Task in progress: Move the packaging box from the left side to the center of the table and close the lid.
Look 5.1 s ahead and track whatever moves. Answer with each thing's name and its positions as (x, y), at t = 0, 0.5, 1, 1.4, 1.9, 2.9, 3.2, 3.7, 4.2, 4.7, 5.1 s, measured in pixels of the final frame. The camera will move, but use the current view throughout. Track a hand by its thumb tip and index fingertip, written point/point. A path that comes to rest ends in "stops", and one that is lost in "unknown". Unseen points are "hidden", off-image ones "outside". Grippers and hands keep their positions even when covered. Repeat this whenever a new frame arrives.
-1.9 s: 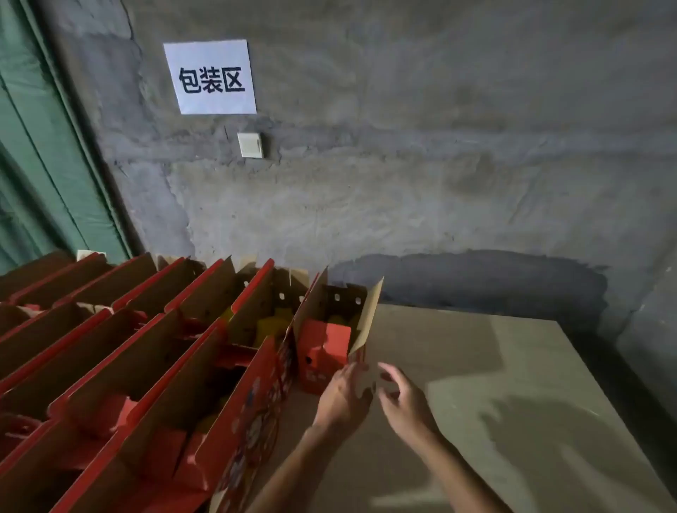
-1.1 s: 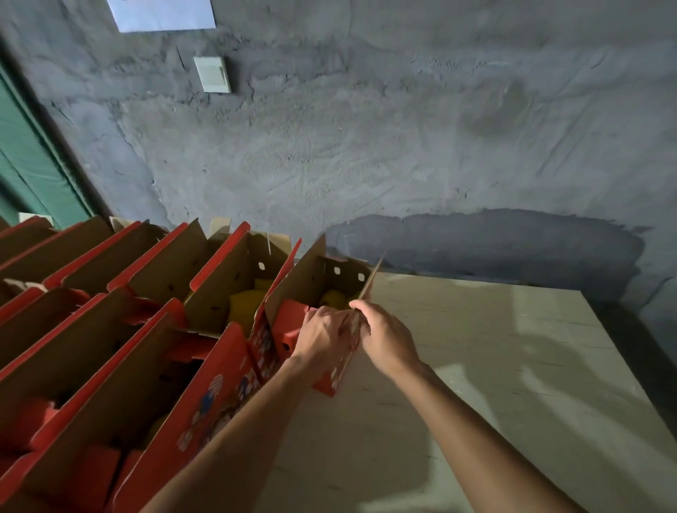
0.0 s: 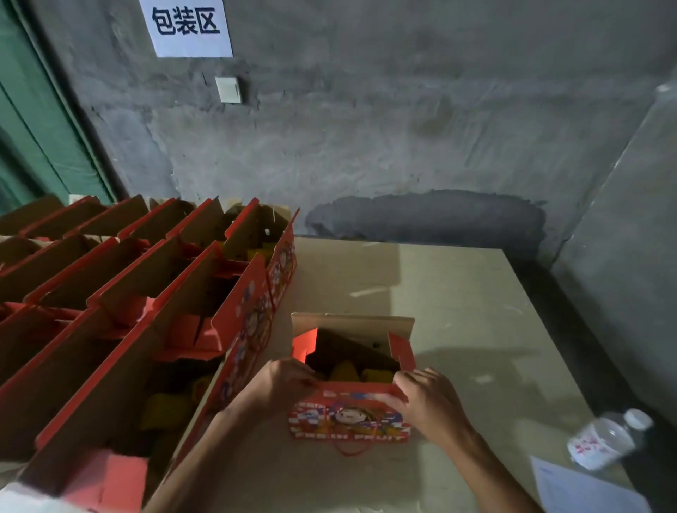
red cardboard fruit gift box: (351, 383) (349, 425) (352, 424) (353, 428) (355, 426) (355, 433) (356, 431) (355, 429) stops
left hand: (310, 391)/(314, 383) (315, 430)/(318, 423) (310, 397)/(309, 398) (313, 409)/(304, 407) (317, 404)/(323, 392) (308, 399)/(290, 383) (309, 405)/(302, 381) (325, 408)/(314, 370) (329, 404)/(305, 363) (308, 401)/(301, 362) (293, 397)/(296, 385)
right hand: (379, 401)/(403, 397) (378, 418)/(408, 441) (392, 409)/(403, 413) (394, 411)/(409, 410) (397, 402)/(400, 401) (396, 402)/(412, 386) (393, 411)/(411, 379) (391, 408)/(413, 370) (390, 402)/(411, 369) (402, 406)/(410, 371) (410, 410)/(416, 388)

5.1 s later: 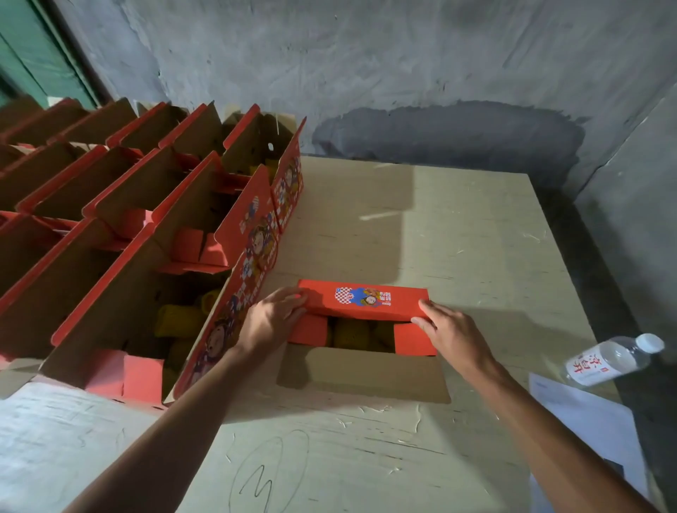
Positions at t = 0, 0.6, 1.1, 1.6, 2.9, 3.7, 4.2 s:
left hand: (302, 308)/(304, 297) (315, 302)/(302, 298) (315, 304)/(315, 308) (301, 306)/(297, 306) (336, 339)/(293, 302) (331, 331)/(314, 314) (329, 330)/(314, 312)
right hand: (418, 325)/(426, 305) (412, 313)/(425, 301) (412, 312)/(414, 322) (416, 319)/(414, 312) (461, 382)/(421, 339) (449, 369)/(420, 336) (448, 371)/(419, 340)

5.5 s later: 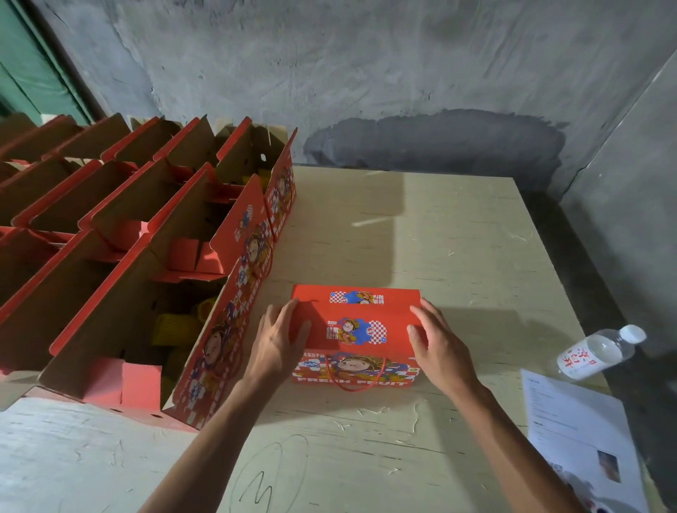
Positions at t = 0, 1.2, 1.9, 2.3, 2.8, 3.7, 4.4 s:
red cardboard fruit gift box: (355, 333) (351, 335) (352, 333) (351, 339) (355, 341) (322, 351) (314, 373)
left hand: (307, 322)/(294, 300) (338, 319)/(337, 319) (346, 311)/(336, 292) (345, 312)/(332, 288) (336, 315)/(290, 328) (311, 316)/(302, 327) (279, 337)/(279, 354)
right hand: (413, 327)/(416, 306) (396, 316)/(395, 321) (385, 313)/(385, 303) (380, 315)/(383, 295) (385, 311)/(420, 292) (360, 347)/(384, 354) (335, 341)/(342, 343)

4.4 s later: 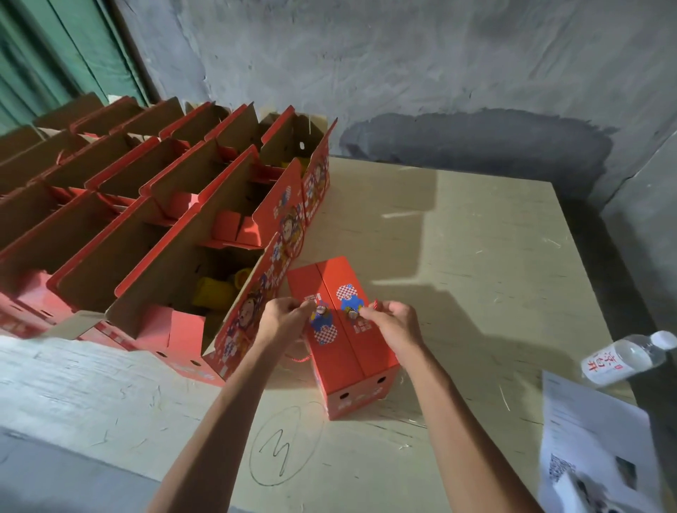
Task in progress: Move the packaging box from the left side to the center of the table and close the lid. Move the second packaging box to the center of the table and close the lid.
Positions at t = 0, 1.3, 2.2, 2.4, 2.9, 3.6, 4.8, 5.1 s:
red cardboard fruit gift box: (342, 333) (393, 258) (510, 205) (524, 210) (525, 208) (519, 211) stops
red cardboard fruit gift box: (199, 294) (199, 294) (199, 294) (199, 294) (199, 294) (199, 294) (232, 304) (274, 303)
left hand: (309, 304)/(308, 320) (413, 271)/(370, 208) (520, 214)/(497, 176) (536, 214)/(516, 182) (540, 199)/(526, 175) (361, 235)/(353, 219) (273, 300)/(275, 303) (312, 306)/(303, 317)
right hand: (361, 314)/(367, 317) (399, 165)/(393, 176) (532, 139)/(527, 143) (547, 145)/(544, 151) (529, 162)/(536, 174) (346, 209)/(354, 211) (299, 254)/(303, 254) (349, 253)/(351, 251)

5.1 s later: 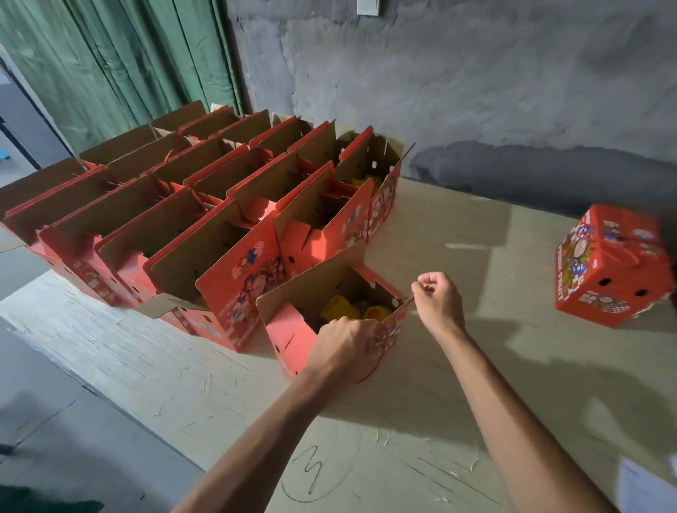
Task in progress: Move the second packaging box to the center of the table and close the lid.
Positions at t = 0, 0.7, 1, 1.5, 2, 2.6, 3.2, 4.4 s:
red cardboard fruit gift box: (333, 319) (478, 362) (479, 367) (486, 368) (480, 363) (477, 370) (470, 367) (476, 366)
left hand: (377, 336)/(365, 344) (469, 367)/(467, 379) (472, 371)/(473, 371) (449, 330)/(432, 326) (424, 305)/(429, 297) (430, 280)/(428, 315) (431, 333)/(419, 303) (433, 330)/(445, 311)
right hand: (417, 284)/(419, 282) (570, 381)/(550, 393) (562, 370)/(537, 390) (564, 359)/(537, 369) (556, 354)/(558, 349) (564, 336)/(542, 350) (526, 368)/(540, 358) (520, 378)/(539, 367)

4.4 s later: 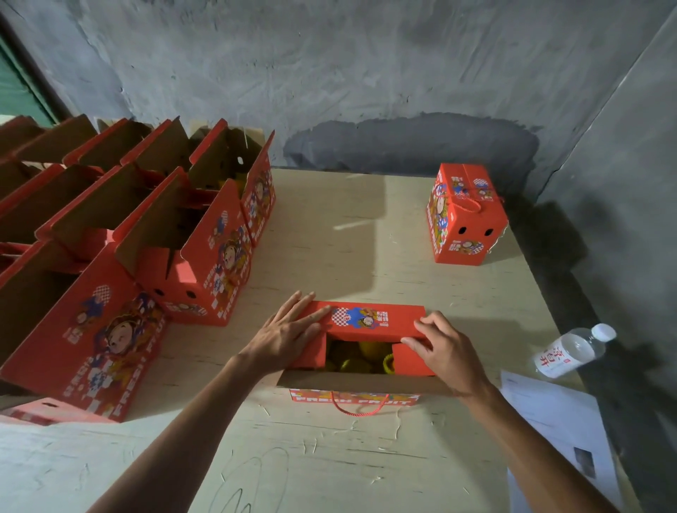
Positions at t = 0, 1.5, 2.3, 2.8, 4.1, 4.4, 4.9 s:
left hand: (319, 327)/(329, 303) (303, 344)/(299, 324) (352, 376)/(334, 328) (377, 374)/(355, 327) (324, 326)/(316, 333) (327, 323)/(319, 329) (349, 331)/(347, 333)
right hand: (408, 343)/(420, 327) (422, 350)/(421, 340) (403, 337)/(415, 336) (375, 333)/(386, 335) (392, 326)/(406, 340) (390, 329)/(403, 340) (379, 325)/(385, 336)

